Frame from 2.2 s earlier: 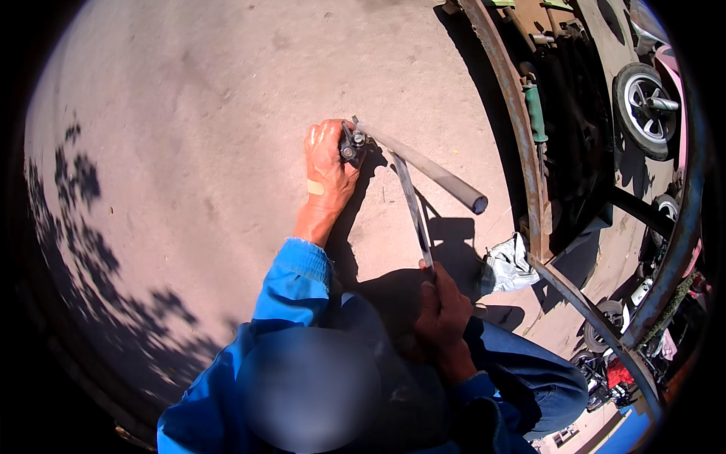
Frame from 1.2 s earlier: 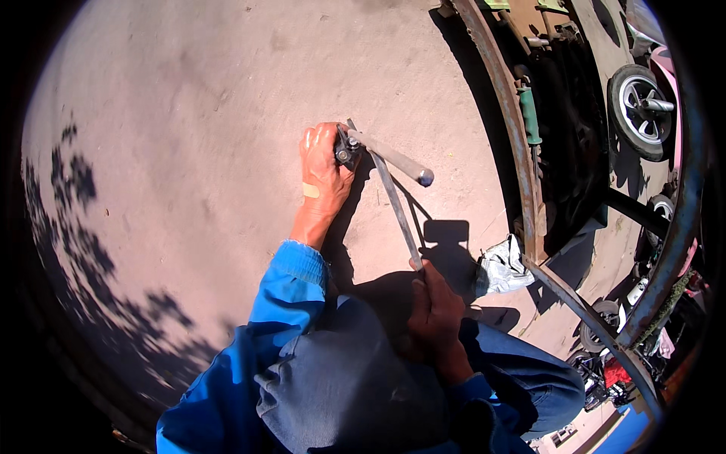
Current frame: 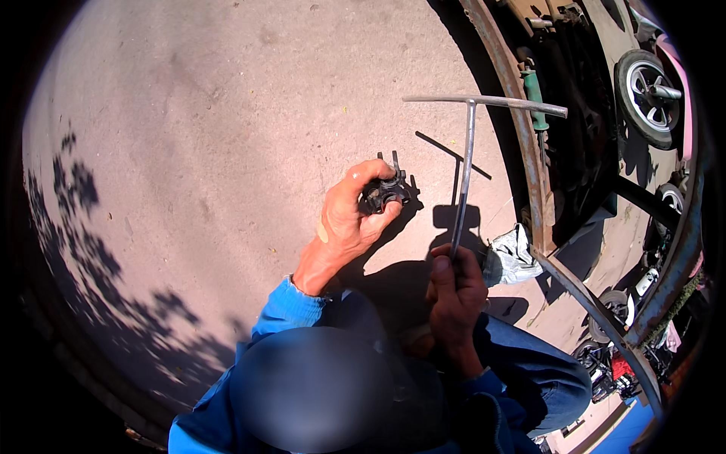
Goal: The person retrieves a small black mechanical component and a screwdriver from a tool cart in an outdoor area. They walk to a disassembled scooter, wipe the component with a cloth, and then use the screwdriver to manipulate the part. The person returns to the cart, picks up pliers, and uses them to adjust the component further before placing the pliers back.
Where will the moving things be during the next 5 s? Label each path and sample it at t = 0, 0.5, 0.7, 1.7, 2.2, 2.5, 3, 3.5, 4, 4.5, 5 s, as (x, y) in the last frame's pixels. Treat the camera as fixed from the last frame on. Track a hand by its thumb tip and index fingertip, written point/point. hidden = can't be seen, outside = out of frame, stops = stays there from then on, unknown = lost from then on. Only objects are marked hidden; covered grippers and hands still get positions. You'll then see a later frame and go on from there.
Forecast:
black brake caliper: (386, 190) (354, 120) (353, 121) (354, 122) (353, 123) (358, 124) (356, 129) (355, 127) (353, 128) (392, 180) (423, 234)
metal T-handle wrench: (467, 159) (423, 165) (408, 166) (397, 166) (395, 169) (412, 161) (399, 168) (413, 163) (421, 167) (484, 151) (474, 156)
left hand: (399, 203)/(386, 170) (358, 129)/(344, 95) (361, 125)/(346, 99) (362, 125)/(347, 102) (363, 125)/(347, 101) (364, 128)/(349, 103) (365, 128)/(352, 106) (364, 128)/(349, 106) (360, 126)/(346, 104) (405, 191)/(390, 159) (426, 258)/(432, 216)
right hand: (439, 257)/(435, 254) (440, 272)/(439, 251) (430, 269)/(432, 246) (433, 264)/(433, 240) (433, 266)/(431, 242) (436, 262)/(438, 239) (429, 268)/(429, 244) (436, 267)/(435, 243) (434, 271)/(433, 248) (440, 245)/(447, 246) (433, 249)/(443, 233)

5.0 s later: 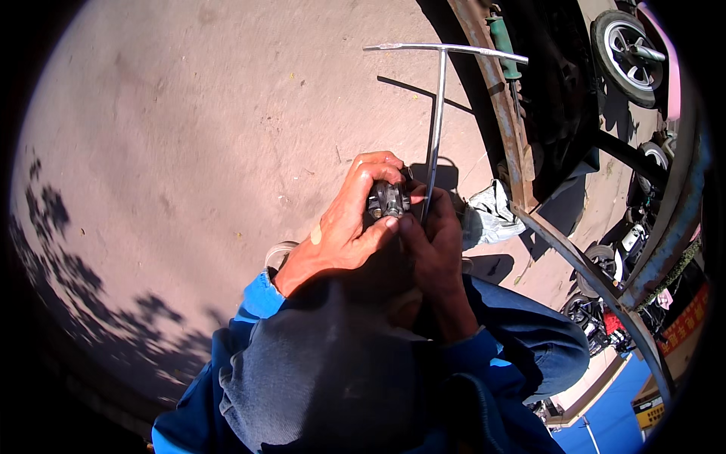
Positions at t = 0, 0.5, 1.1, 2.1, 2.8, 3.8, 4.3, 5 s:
black brake caliper: (389, 199) (397, 216) (383, 202) (331, 94) (332, 92) (378, 188) (388, 197) (387, 208)
metal T-handle wrench: (438, 108) (442, 117) (427, 110) (376, 132) (389, 129) (419, 128) stops
left hand: (395, 225)/(396, 178) (401, 242)/(407, 195) (395, 218)/(386, 180) (335, 105)/(323, 73) (334, 103)/(323, 73) (381, 215)/(376, 163) (398, 235)/(393, 177) (403, 243)/(398, 186)
right hand: (402, 215)/(412, 195) (420, 199)/(412, 191) (410, 204)/(400, 195) (425, 233)/(424, 205) (424, 233)/(424, 207) (382, 217)/(400, 157) (393, 224)/(408, 159) (399, 230)/(398, 180)

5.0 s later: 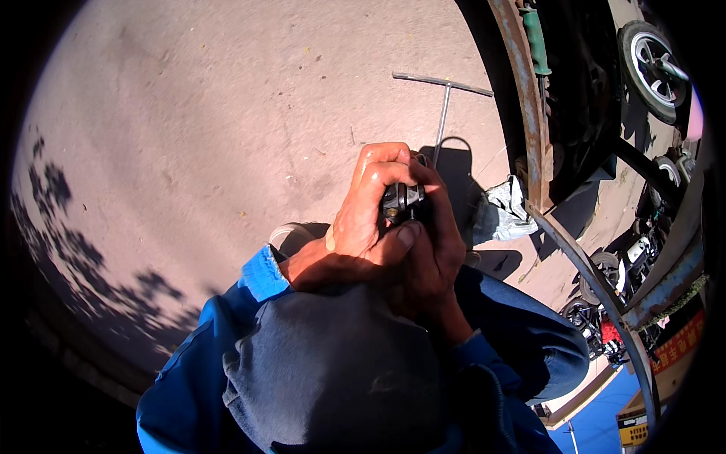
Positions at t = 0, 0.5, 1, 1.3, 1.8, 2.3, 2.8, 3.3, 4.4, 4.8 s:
black brake caliper: (403, 199) (394, 178) (360, 99) (366, 93) stops
metal T-handle wrench: (442, 119) (442, 119) (442, 122) (463, 115) (493, 150) (452, 142) (426, 137) (423, 137) (482, 156) (444, 132)
left hand: (416, 237)/(416, 176) (411, 205)/(402, 151) (375, 120)/(346, 71) (375, 112)/(355, 61) (367, 111)/(355, 77) (370, 101)/(357, 71) (366, 100)/(358, 74) stops
right hand: (414, 222)/(416, 169) (423, 197)/(428, 145) (434, 179)/(444, 173) (461, 199)/(449, 187) (465, 253)/(467, 224) (463, 250)/(466, 218) (454, 240)/(461, 209) (456, 243)/(458, 215) (462, 249)/(468, 219) (461, 240)/(471, 208)

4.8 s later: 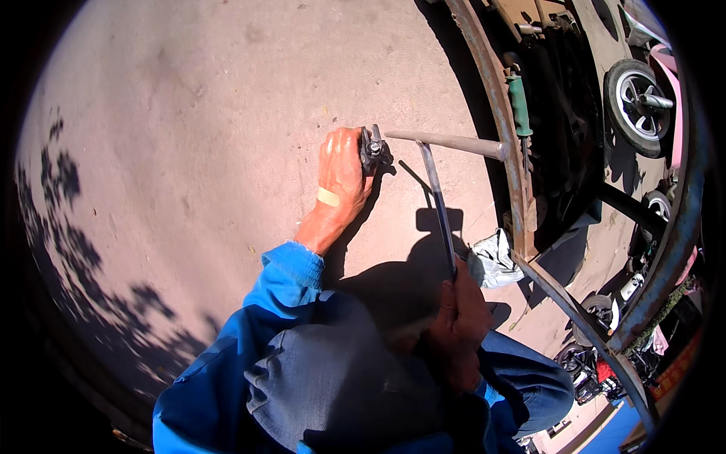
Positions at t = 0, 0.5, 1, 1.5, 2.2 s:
black brake caliper: (374, 151) (375, 154) (373, 167) (385, 186) (403, 198)
metal T-handle wrench: (436, 187) (446, 214) (450, 196) (436, 204) (437, 186)
left hand: (368, 159)/(365, 133) (371, 159)/(368, 133) (373, 162)/(372, 144) (392, 174)/(382, 167) (433, 228)/(411, 158)
right hand: (448, 282)/(458, 254) (452, 287)/(458, 262) (434, 266)/(431, 251) (425, 262)/(427, 248) (445, 237)/(439, 214)

